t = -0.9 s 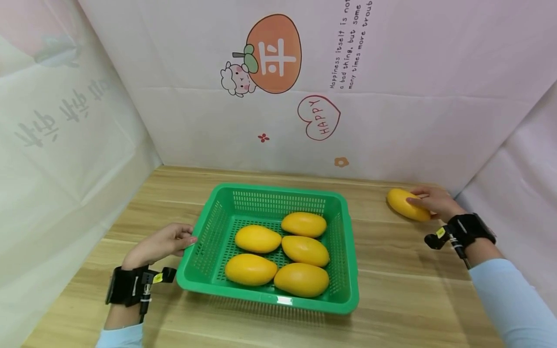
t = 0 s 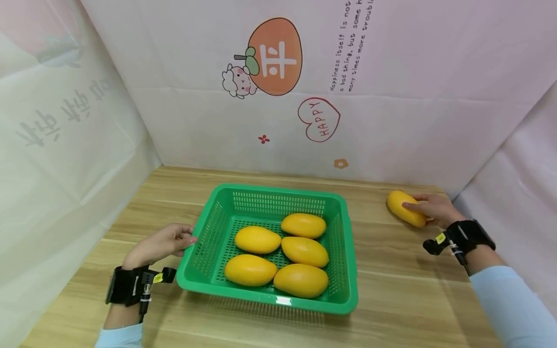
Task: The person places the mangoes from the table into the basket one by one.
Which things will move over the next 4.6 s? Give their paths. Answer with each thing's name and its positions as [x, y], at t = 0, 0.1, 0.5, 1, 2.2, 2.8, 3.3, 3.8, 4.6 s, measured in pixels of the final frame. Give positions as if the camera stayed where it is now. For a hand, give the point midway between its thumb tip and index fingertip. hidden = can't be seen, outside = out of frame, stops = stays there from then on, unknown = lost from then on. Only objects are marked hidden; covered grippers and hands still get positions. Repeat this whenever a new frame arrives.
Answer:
yellow mango: [406, 209] [407, 209] [408, 207] [397, 203] [368, 196] [350, 193] [335, 192] [318, 193] [296, 198]
right hand: [412, 200] [412, 201] [414, 200] [405, 195] [379, 189] [358, 188] [341, 186] [322, 187] [300, 193]

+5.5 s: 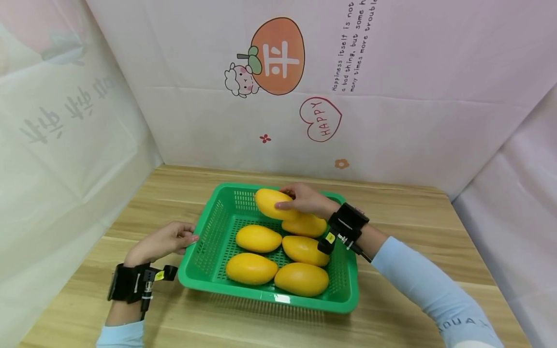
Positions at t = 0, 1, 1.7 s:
yellow mango: [277, 204] [265, 212] [264, 221]
right hand: [281, 201] [267, 207] [265, 216]

